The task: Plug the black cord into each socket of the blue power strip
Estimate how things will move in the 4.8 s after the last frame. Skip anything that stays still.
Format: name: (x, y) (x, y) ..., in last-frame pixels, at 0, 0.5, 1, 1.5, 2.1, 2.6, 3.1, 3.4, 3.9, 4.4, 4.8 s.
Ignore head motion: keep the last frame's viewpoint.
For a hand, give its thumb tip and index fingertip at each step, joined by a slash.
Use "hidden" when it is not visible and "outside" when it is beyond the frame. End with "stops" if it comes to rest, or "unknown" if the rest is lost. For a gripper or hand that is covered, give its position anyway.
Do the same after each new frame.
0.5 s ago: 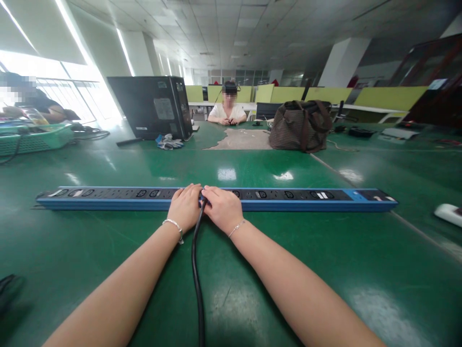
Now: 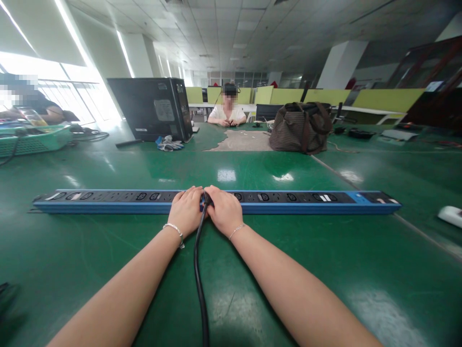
black power cord plug: (206, 200) (211, 192) (264, 185) (257, 191) (254, 198) (253, 200) (254, 198) (253, 198) (253, 199) (275, 182) (318, 190)
left hand: (204, 206)/(205, 192) (208, 204)/(206, 192) (214, 208)/(204, 191) stops
right hand: (208, 202)/(204, 190) (211, 194)/(207, 185) (258, 186)/(257, 179) (252, 193)/(251, 186) (250, 199)/(249, 190) (250, 199)/(249, 188) (249, 198)/(249, 189) (250, 199)/(248, 189) (249, 199)/(248, 189) (271, 183)/(272, 173) (317, 188)/(313, 183)

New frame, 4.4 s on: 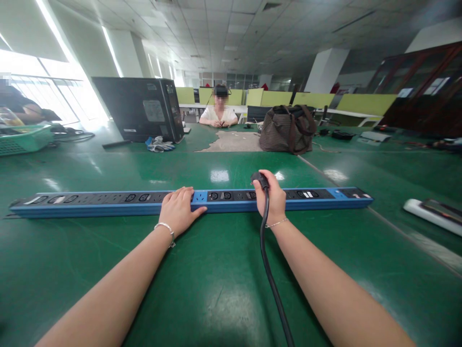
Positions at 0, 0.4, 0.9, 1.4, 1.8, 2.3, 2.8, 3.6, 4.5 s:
black power cord plug: (261, 180) (300, 187) (295, 189) (293, 192) (293, 193) (293, 193) (293, 193) (310, 182) (331, 189)
right hand: (257, 182)/(258, 172) (300, 186)/(296, 180) (293, 189)/(290, 182) (290, 191)/(286, 185) (290, 194)/(286, 186) (291, 195)/(286, 187) (290, 194)/(286, 186) (310, 181)/(307, 179) (331, 188)/(333, 187)

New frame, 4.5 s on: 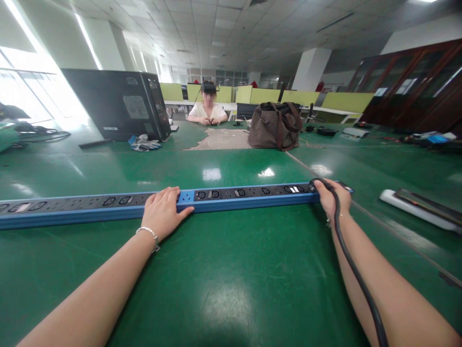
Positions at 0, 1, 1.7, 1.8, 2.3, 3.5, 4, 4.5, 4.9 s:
black power cord plug: (316, 183) (315, 184) (314, 186) (315, 185) (338, 174) (325, 185) (325, 184) (325, 185) (330, 182)
right hand: (316, 182)/(318, 182) (314, 185)/(315, 181) (312, 186)/(312, 183) (312, 186)/(312, 183) (341, 177)/(338, 172) (324, 185)/(325, 186) (324, 185)/(325, 186) (324, 185)/(324, 185) (332, 183)/(332, 183)

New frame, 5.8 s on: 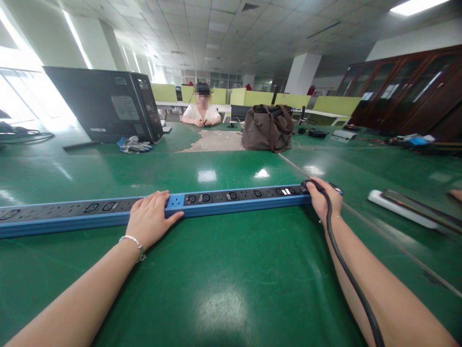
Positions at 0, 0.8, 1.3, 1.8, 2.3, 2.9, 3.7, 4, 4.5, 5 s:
black power cord plug: (308, 184) (307, 184) (305, 187) (306, 187) (306, 188) (307, 188) (292, 181) (274, 186) (273, 189) (273, 190)
right hand: (310, 184)/(310, 179) (309, 184)/(309, 180) (305, 187)/(306, 182) (305, 189)/(305, 184) (304, 189)/(305, 189) (304, 189)/(306, 188) (293, 181)/(292, 176) (273, 187)/(271, 180) (271, 189)/(270, 184) (271, 192)/(271, 185)

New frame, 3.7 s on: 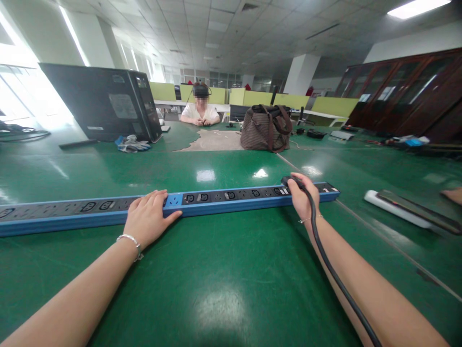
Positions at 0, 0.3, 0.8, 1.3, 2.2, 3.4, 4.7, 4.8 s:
black power cord plug: (289, 181) (272, 185) (270, 189) (270, 190) (271, 190) (272, 186) (217, 191) (218, 190)
right hand: (290, 181)/(290, 176) (271, 186)/(269, 180) (269, 189)/(268, 183) (269, 191)/(269, 184) (268, 191)/(269, 184) (274, 186)/(273, 184) (214, 190)/(215, 183) (214, 190)/(216, 184)

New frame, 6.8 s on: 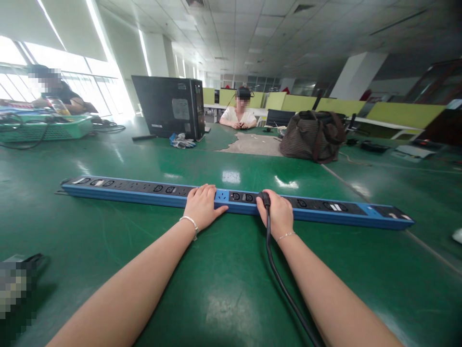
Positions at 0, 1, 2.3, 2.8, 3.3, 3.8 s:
black power cord plug: (265, 199) (265, 198) (265, 198) (265, 199) (265, 199) (276, 193)
right hand: (259, 199)/(262, 193) (259, 199)/(261, 192) (257, 198)/(262, 192) (258, 197)/(262, 192) (258, 197)/(261, 192) (269, 191)/(273, 185)

